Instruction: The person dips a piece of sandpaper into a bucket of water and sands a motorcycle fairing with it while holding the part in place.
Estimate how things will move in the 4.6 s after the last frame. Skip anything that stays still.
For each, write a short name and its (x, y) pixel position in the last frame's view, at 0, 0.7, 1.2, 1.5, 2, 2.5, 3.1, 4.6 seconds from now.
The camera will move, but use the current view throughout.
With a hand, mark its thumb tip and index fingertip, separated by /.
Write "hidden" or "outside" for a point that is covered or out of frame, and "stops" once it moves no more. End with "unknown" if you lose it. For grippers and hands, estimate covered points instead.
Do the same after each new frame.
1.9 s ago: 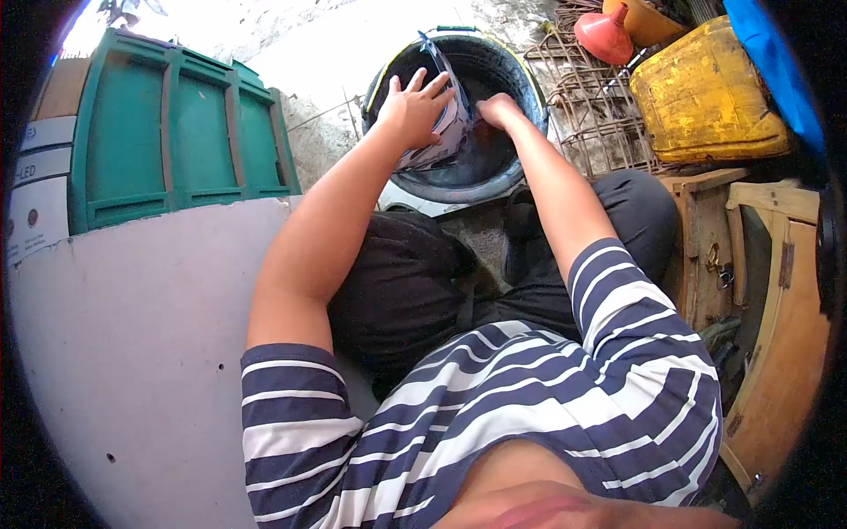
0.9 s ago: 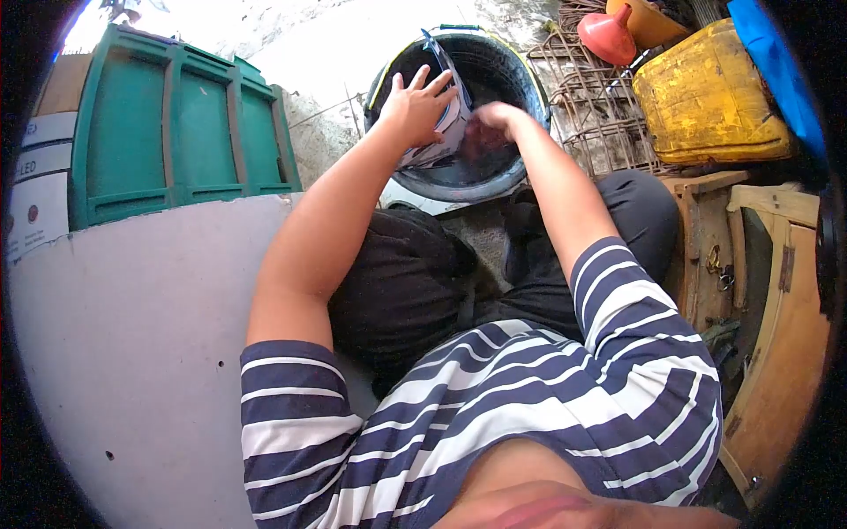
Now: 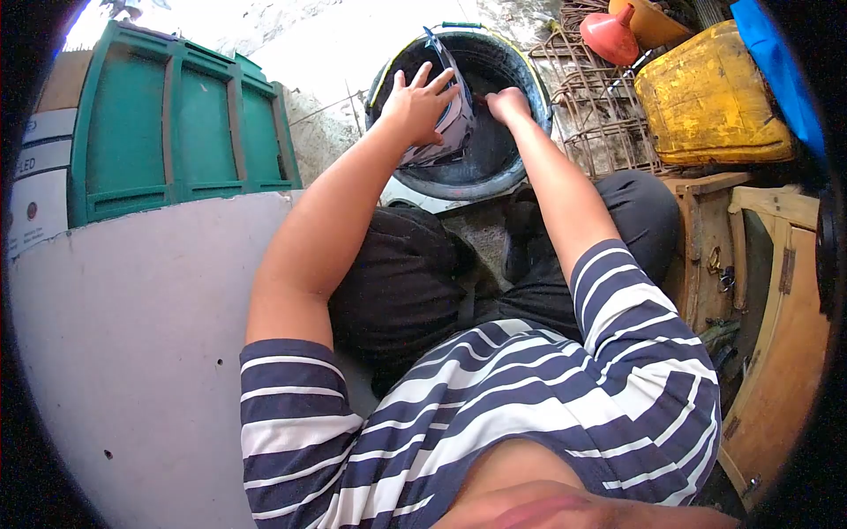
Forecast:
right hand: (486, 100)/(491, 103) (483, 84)/(483, 92) (486, 123)/(492, 120) (481, 100)/(491, 103) (484, 130)/(489, 124) (504, 89)/(490, 85) (503, 101)/(500, 101) (508, 105)/(496, 94)

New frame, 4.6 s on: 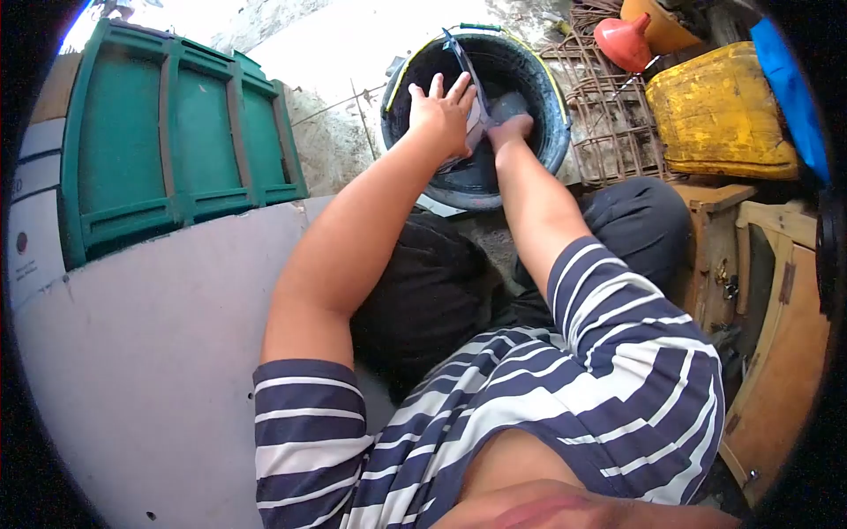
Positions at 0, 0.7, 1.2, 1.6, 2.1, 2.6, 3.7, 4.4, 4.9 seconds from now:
small grey and red sandpaper piece: (508, 108) (506, 114) (501, 133) (506, 108) (501, 94) (548, 81) hidden (512, 109) (510, 121)
left hand: (465, 154)/(472, 87) (458, 144)/(472, 86) (459, 146)/(472, 89) (459, 146)/(473, 88) (460, 145)/(474, 86) (489, 149)/(473, 94) (434, 137)/(432, 121) (448, 155)/(424, 121) (454, 154)/(423, 134)
right hand: (519, 107)/(506, 96) (514, 98)/(511, 98) (512, 113)/(509, 113) (511, 96)/(505, 95) (514, 93)/(505, 79) (544, 65)/(533, 65) (494, 134)/(497, 127) (511, 93)/(502, 97) (518, 101)/(509, 97)

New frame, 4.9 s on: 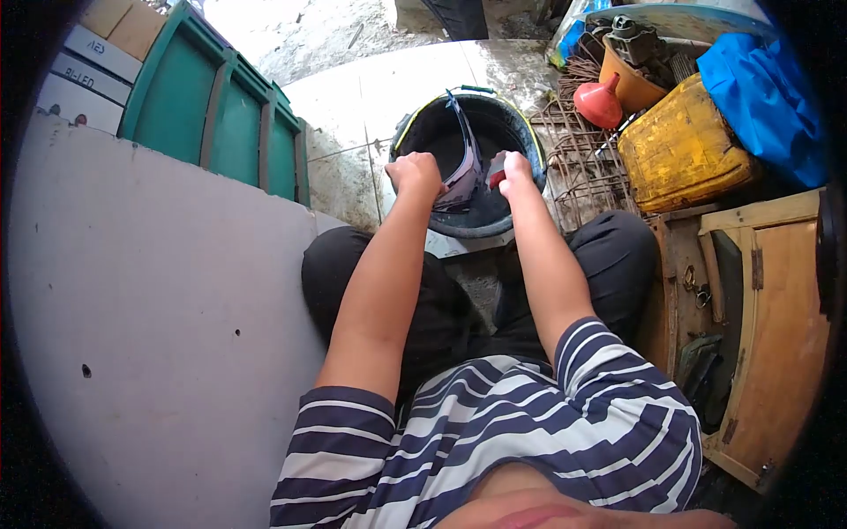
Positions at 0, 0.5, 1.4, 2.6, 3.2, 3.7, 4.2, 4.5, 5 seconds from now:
small grey and red sandpaper piece: (496, 171) (495, 168) (494, 164) (497, 168) (485, 179) (504, 172) (488, 199) (502, 174) (475, 188)
right hand: (504, 153)/(497, 150) (493, 177)/(492, 182) (501, 146)/(499, 144) (502, 150)/(496, 152) (486, 176)/(488, 181) (509, 156)/(502, 158) (480, 179)/(478, 185) (499, 155)/(493, 161) (477, 181)/(463, 186)

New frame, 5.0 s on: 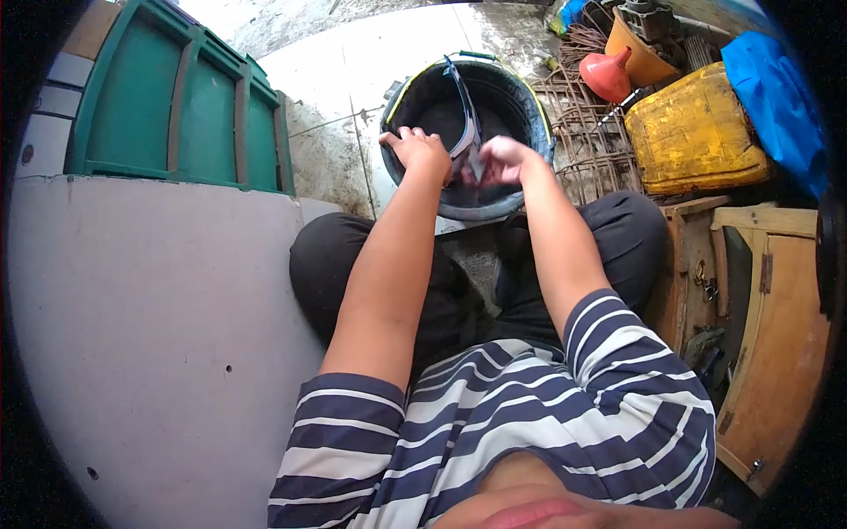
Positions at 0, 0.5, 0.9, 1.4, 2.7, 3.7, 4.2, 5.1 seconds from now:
white and blue motorcycle fairing: (467, 136) (468, 139) (468, 139) (467, 139) (468, 139) (447, 151) (465, 138) (467, 132)
small grey and red sandpaper piece: (475, 163) (486, 148) (494, 139) hidden hidden (468, 157) (508, 153) (497, 134)
left hand: (441, 184)/(427, 143) (445, 184)/(430, 142) (446, 185)/(429, 142) (445, 184)/(429, 142) (448, 178)/(429, 143) (425, 180)/(399, 114) (435, 177)/(395, 112) (463, 156)/(449, 126)
right hand: (477, 156)/(462, 160) (485, 158)/(484, 162) (497, 142)/(501, 146) (478, 150)/(483, 149) (497, 133)/(504, 138) (452, 134)/(446, 143) (506, 130)/(499, 140) (492, 115)/(485, 123)

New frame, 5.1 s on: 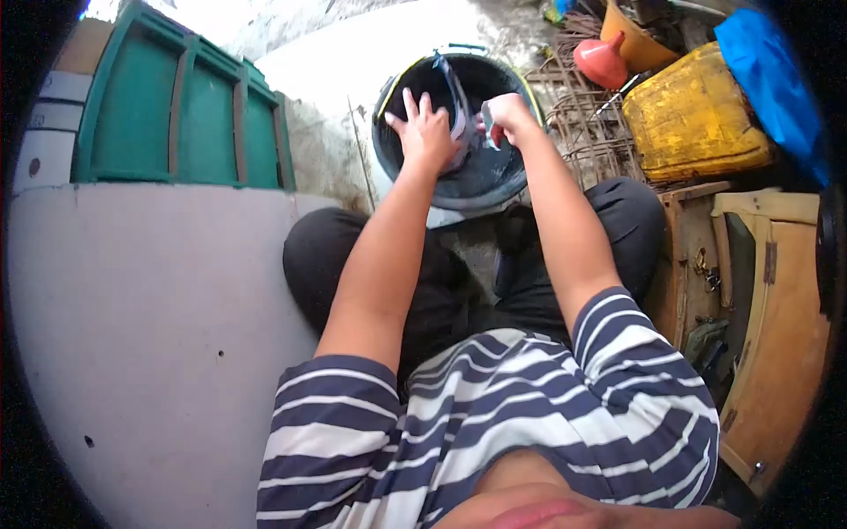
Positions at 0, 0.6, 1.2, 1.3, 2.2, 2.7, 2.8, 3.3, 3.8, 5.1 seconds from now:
white and blue motorcycle fairing: (458, 123) (451, 86) (461, 102) (462, 106) stops
small grey and red sandpaper piece: (490, 124) (507, 76) (520, 74) (514, 77) (493, 97) (482, 102) (487, 97) (491, 93) (497, 92) (486, 97)
left hand: (455, 147)/(440, 118) (439, 93)/(416, 80) (425, 95)/(410, 92) (426, 104)/(417, 104) (447, 87)/(435, 61) (448, 91)/(426, 64) (449, 94)/(427, 66) (450, 94)/(429, 66) (450, 113)/(432, 74) (453, 115)/(432, 75)
right hand: (483, 106)/(477, 114) (503, 78)/(513, 52) (510, 60)/(522, 50) (504, 73)/(510, 63) (483, 99)/(489, 97) (482, 99)/(484, 98) (482, 99)/(487, 100) (486, 97)/(491, 98) (495, 94)/(502, 95) (486, 95)/(494, 97)

